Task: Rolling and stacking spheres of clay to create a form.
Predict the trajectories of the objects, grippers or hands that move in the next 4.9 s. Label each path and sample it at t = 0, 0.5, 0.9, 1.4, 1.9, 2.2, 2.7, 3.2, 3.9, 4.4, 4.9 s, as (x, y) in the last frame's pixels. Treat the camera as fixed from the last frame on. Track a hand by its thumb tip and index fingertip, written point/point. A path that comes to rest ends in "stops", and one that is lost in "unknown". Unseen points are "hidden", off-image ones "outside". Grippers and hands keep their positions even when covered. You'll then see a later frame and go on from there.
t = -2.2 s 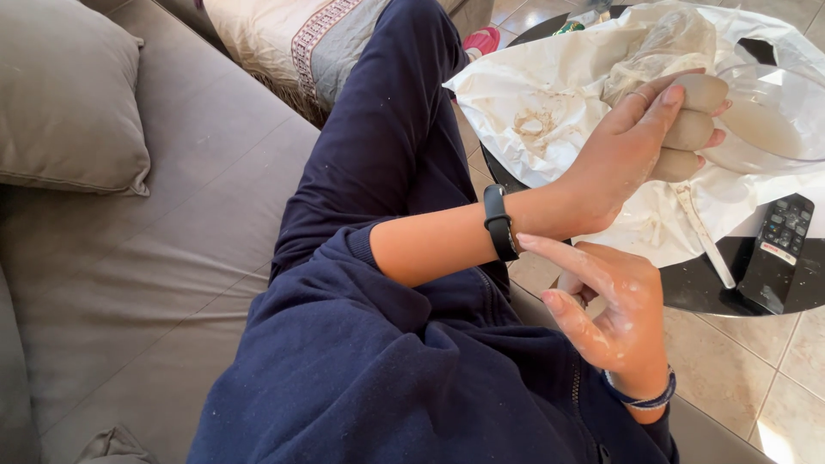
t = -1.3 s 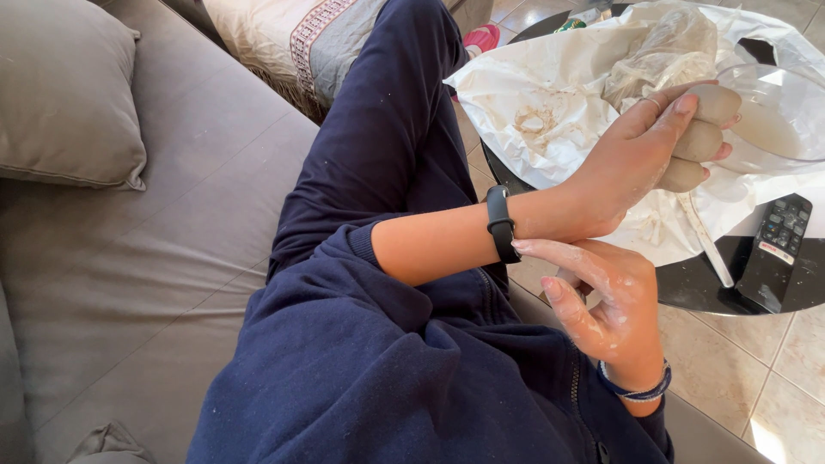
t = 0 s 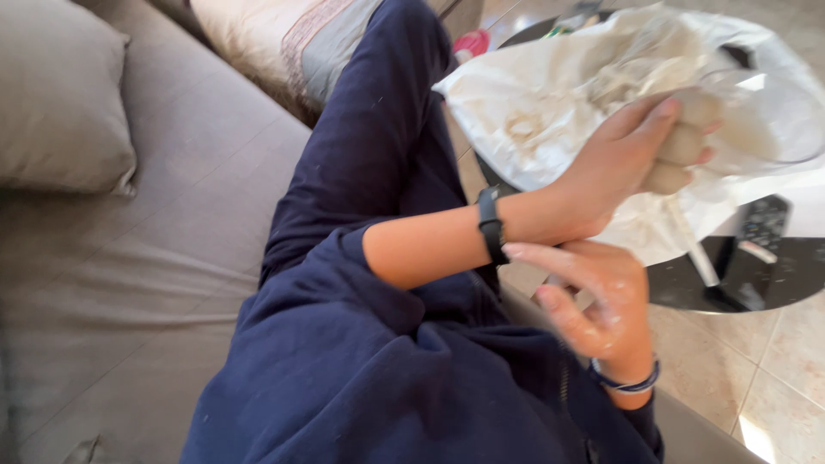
stack of three clay balls: (679, 143) (626, 159) (685, 207) (734, 240) (716, 242) (706, 209) (701, 206) (698, 201) (695, 198) (692, 203) (710, 204)
left hand: (668, 107)/(702, 105) (636, 84)/(686, 112) (714, 139)/(743, 173) (750, 278)/(788, 215) (701, 274)/(728, 215) (697, 233)/(718, 186) (686, 224)/(711, 179) (684, 210)/(688, 188) (680, 216)/(699, 177) (670, 218)/(692, 181) (689, 223)/(710, 177)
right hand: (537, 293)/(520, 252) (734, 305)/(732, 244) (788, 295)/(822, 229) (750, 252)/(718, 179) (818, 261)/(799, 194) (789, 230)/(774, 172) (717, 235)/(732, 199) (707, 235)/(735, 197) (697, 228)/(725, 187) (686, 237)/(715, 198) (700, 238)/(739, 199)

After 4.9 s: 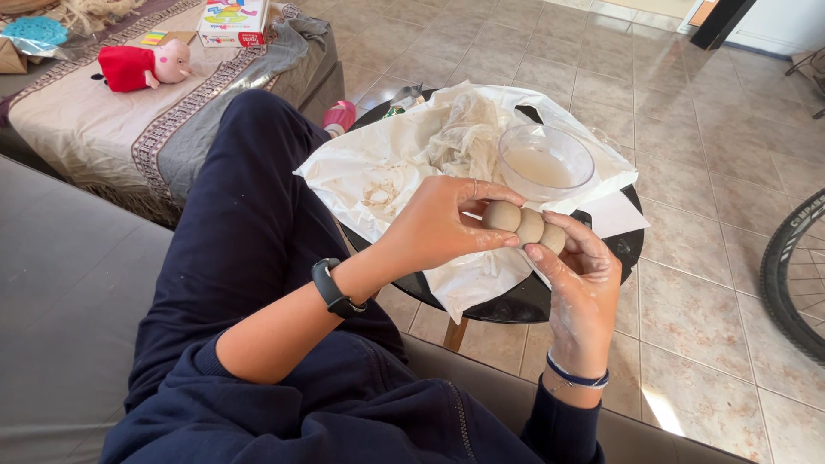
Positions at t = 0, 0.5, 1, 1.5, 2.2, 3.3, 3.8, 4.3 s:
stack of three clay balls: (527, 224) (536, 223) (542, 223) (599, 283) (611, 308) (603, 288) (596, 264) (573, 270)
left hand: (513, 243)/(519, 204) (521, 239)/(533, 199) (526, 242)/(539, 198) (561, 293)/(590, 266) (566, 312)/(602, 302) (573, 297)/(588, 282) (574, 290)/(578, 254) (536, 286)/(560, 219)
right hand: (531, 252)/(548, 215) (540, 247)/(561, 214) (543, 249)/(569, 217) (576, 307)/(635, 278) (582, 337)/(662, 335) (592, 331)/(674, 321) (613, 308)/(693, 314) (663, 343)/(735, 314)

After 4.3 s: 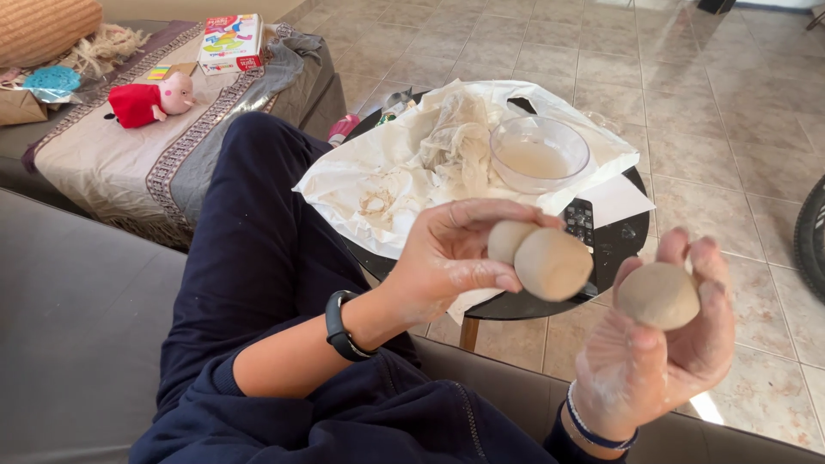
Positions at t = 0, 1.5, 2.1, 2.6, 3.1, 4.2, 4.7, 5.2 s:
stack of three clay balls: (547, 260) (556, 256) (542, 272) (544, 274) (530, 279) (483, 277) (521, 296) (486, 286)
left hand: (511, 279)/(530, 211) (549, 287)/(553, 221) (541, 288)/(474, 169) (547, 297)/(492, 181) (489, 230)/(521, 203) (464, 227)/(497, 251) (514, 240)/(561, 246) (449, 210)/(514, 198)
right hand: (640, 327)/(709, 292) (666, 297)/(607, 246) (592, 299)/(528, 244) (542, 299)/(527, 256) (524, 307)/(544, 245) (554, 313)/(565, 268) (576, 323)/(577, 265) (508, 291)/(489, 251)

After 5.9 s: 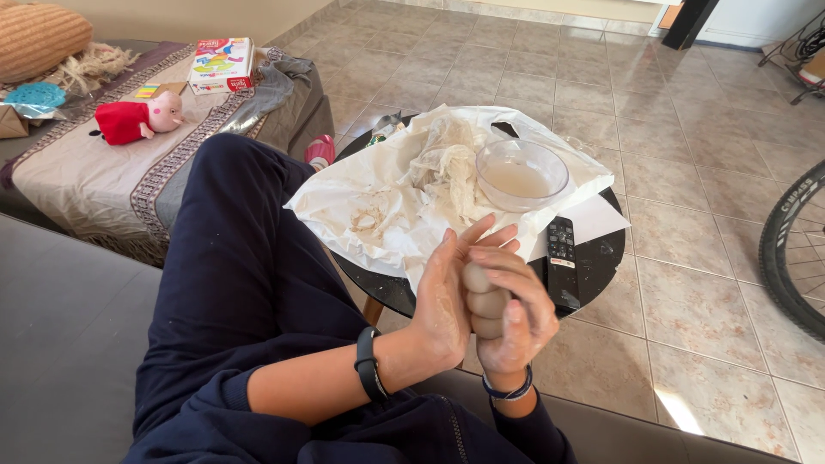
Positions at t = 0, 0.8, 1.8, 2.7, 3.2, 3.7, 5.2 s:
stack of three clay balls: (485, 299) (467, 278) (523, 289) (544, 288) (543, 265) (464, 261) (579, 298)
left hand: (443, 236)/(495, 221) (439, 229)/(485, 248) (487, 257)/(507, 225) (467, 253)/(510, 251) (462, 245)/(501, 243) (423, 219)/(466, 222) (458, 240)/(491, 226)
right hand: (514, 303)/(490, 274) (535, 337)/(512, 294) (580, 269)/(525, 264) (591, 265)/(543, 277) (602, 267)/(551, 232) (567, 283)/(501, 257) (633, 282)/(579, 284)

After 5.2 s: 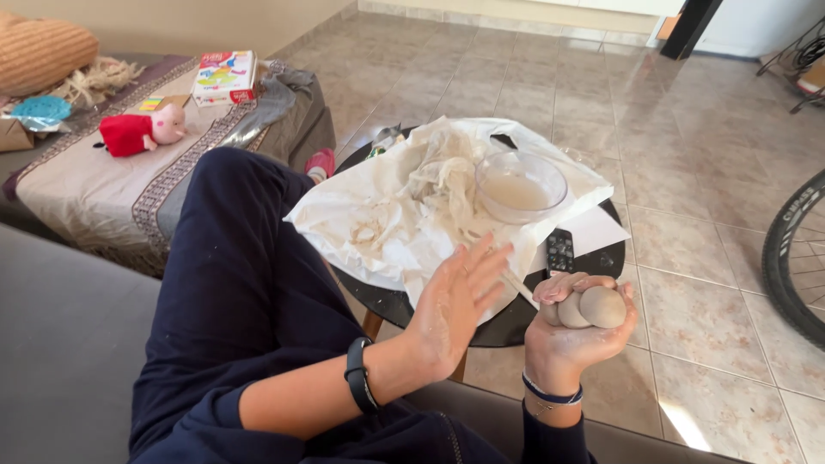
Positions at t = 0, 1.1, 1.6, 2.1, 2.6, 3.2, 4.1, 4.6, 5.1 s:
stack of three clay balls: (580, 308) (484, 288) (530, 302) (532, 299) (502, 304) (463, 295) (496, 291) (536, 302) (492, 259)
left hand: (458, 249)/(491, 235) (480, 245)/(508, 249) (530, 310)/(525, 229) (537, 328)/(523, 233) (469, 247)/(515, 253) (460, 244)/(477, 267) (470, 245)/(475, 200) (551, 342)/(551, 239) (521, 284)/(478, 207)
right hand: (634, 293)/(580, 295) (553, 304)/(539, 247) (575, 310)/(561, 251) (551, 298)/(537, 266) (530, 313)/(521, 265) (531, 332)/(541, 279) (571, 281)/(534, 223) (648, 300)/(598, 238) (542, 301)/(531, 241)

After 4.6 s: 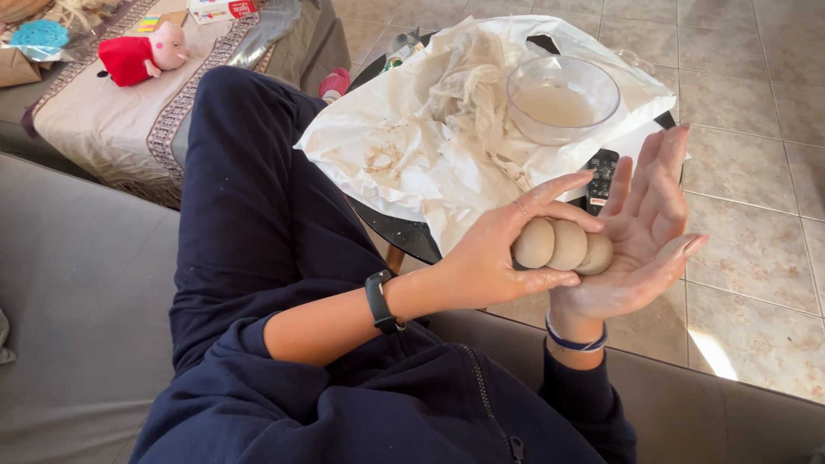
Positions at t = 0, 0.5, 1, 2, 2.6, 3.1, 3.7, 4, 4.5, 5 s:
stack of three clay balls: (563, 246) (513, 197) (509, 189) (512, 182) (532, 219) (520, 210) (519, 199) (524, 199) (531, 211) (539, 237)
left hand: (577, 290)/(586, 172) (547, 225)/(499, 134) (538, 224)/(484, 124) (535, 208)/(521, 156) (552, 236)/(551, 174) (525, 196)/(536, 173) (528, 209)/(537, 157) (535, 222)/(536, 150) (546, 252)/(558, 159) (547, 283)/(568, 221)
right hand: (702, 244)/(645, 171) (571, 245)/(562, 176) (580, 260)/(540, 194) (577, 238)/(574, 156) (571, 291)/(573, 220) (541, 282)/(542, 233) (559, 258)/(607, 182) (531, 229)/(565, 198) (554, 231)/(618, 168) (600, 207)/(631, 157)

